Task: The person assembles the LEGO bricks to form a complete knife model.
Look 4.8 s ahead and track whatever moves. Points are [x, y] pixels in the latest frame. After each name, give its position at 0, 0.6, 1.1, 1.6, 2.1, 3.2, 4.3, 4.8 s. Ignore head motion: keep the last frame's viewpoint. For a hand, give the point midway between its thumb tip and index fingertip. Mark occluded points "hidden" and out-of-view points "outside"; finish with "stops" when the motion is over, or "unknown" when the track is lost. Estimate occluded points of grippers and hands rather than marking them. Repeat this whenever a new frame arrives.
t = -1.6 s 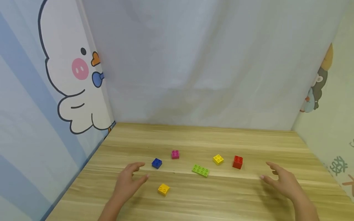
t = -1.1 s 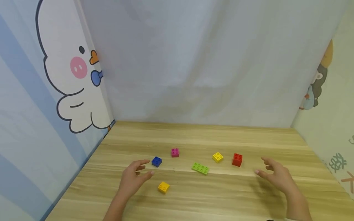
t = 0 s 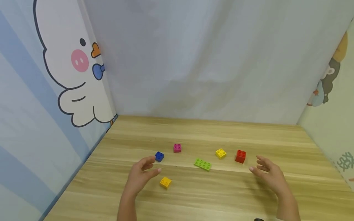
lime green flat brick: [203, 165] [203, 165] [203, 165] [203, 165] [203, 165] [202, 164] [199, 160] [195, 155]
left hand: [157, 160] [166, 157] [176, 156] [186, 155] [191, 153] [196, 159] [193, 157] [188, 152]
right hand: [247, 158] [242, 153] [241, 147] [238, 147] [238, 150] [234, 155] [237, 155] [232, 154]

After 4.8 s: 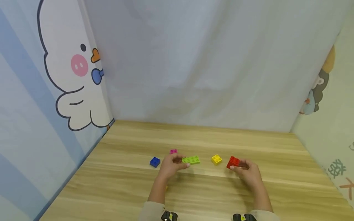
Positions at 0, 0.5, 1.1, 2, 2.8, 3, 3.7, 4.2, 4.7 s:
red square brick: [233, 163] [221, 164] [205, 167] [199, 171] stops
lime green flat brick: [191, 160] [192, 158] [195, 159] [198, 164] [200, 165] stops
left hand: [185, 158] [185, 156] [188, 155] [191, 158] [195, 160] [195, 161] stops
right hand: [227, 160] [217, 162] [201, 163] [197, 167] [198, 167] [198, 167] [198, 168] [198, 168] [199, 164]

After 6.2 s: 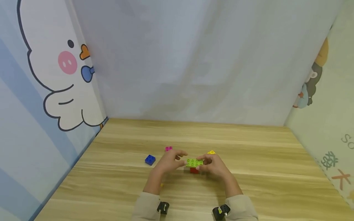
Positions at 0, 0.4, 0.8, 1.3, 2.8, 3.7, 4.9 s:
magenta square brick: [169, 149] [169, 149] [169, 149] [169, 149] [169, 150] [171, 149] [178, 150]
left hand: [185, 155] [177, 152] [170, 153] [166, 149] [167, 148] [168, 147] [175, 147]

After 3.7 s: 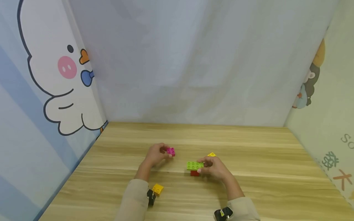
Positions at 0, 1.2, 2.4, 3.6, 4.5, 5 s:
magenta square brick: [171, 152] [178, 153] [189, 157] [195, 163] stops
left hand: [169, 149] [176, 150] [186, 153] [192, 157] stops

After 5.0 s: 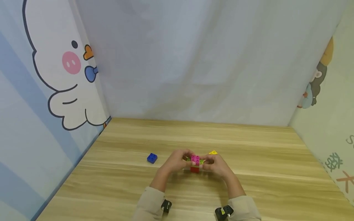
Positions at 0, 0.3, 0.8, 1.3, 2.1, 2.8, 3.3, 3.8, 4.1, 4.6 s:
left hand: [192, 157] [188, 154] [179, 151] [171, 150] [159, 148] [154, 151] [152, 155] stops

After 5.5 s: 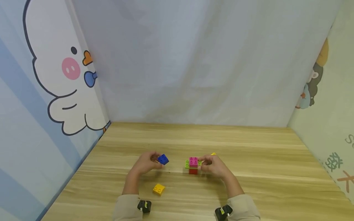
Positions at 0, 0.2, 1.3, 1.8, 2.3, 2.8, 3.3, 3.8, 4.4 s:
blue square brick: [163, 160] [166, 159] [175, 156] [180, 154] [187, 155] [191, 157] stops
left hand: [162, 158] [164, 158] [173, 153] [178, 151] [184, 152] [188, 153] stops

